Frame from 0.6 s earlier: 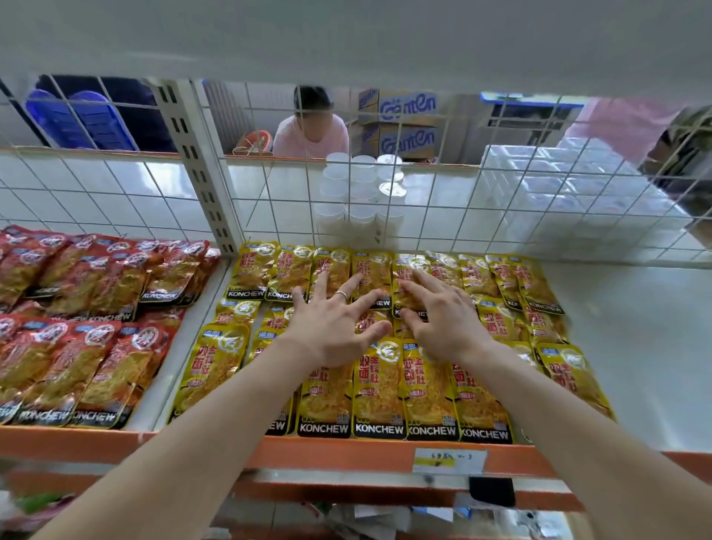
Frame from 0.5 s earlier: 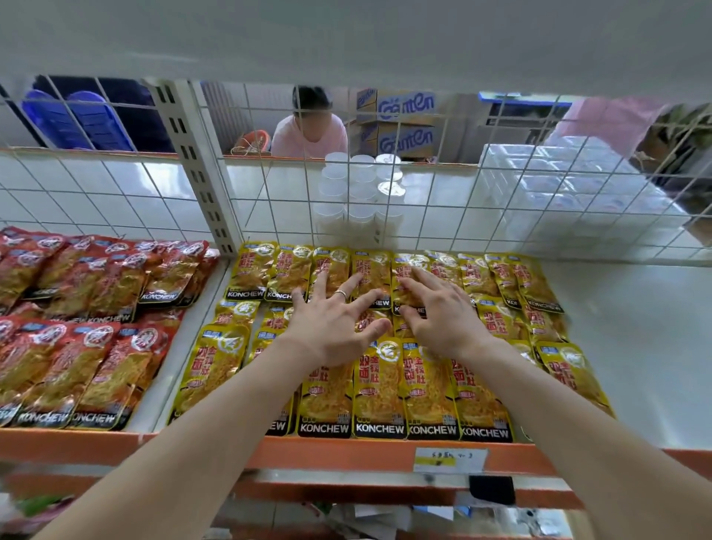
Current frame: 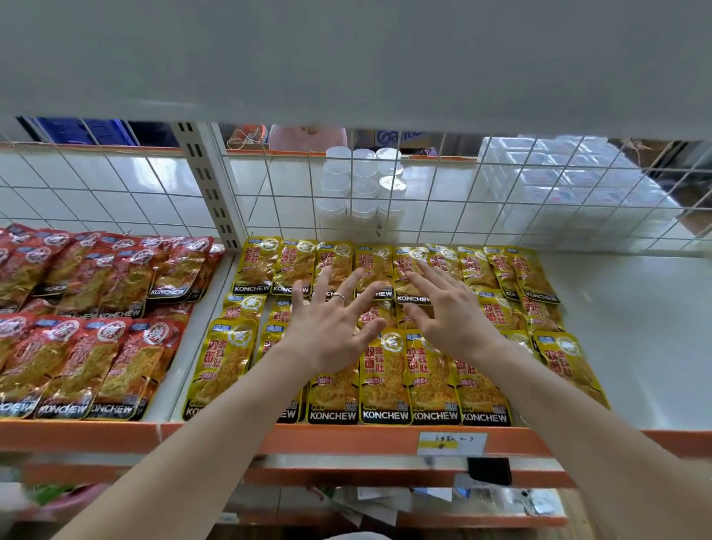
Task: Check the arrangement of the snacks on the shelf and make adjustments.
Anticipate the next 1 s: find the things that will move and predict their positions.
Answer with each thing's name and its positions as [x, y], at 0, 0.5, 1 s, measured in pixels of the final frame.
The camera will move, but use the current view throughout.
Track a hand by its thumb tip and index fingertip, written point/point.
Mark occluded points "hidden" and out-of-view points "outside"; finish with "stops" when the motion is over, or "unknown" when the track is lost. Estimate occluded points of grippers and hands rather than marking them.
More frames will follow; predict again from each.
left hand: [385, 316]/[379, 276] [320, 384]/[309, 335] [321, 382]/[309, 331]
right hand: [405, 304]/[406, 267] [380, 378]/[398, 330] [381, 374]/[398, 335]

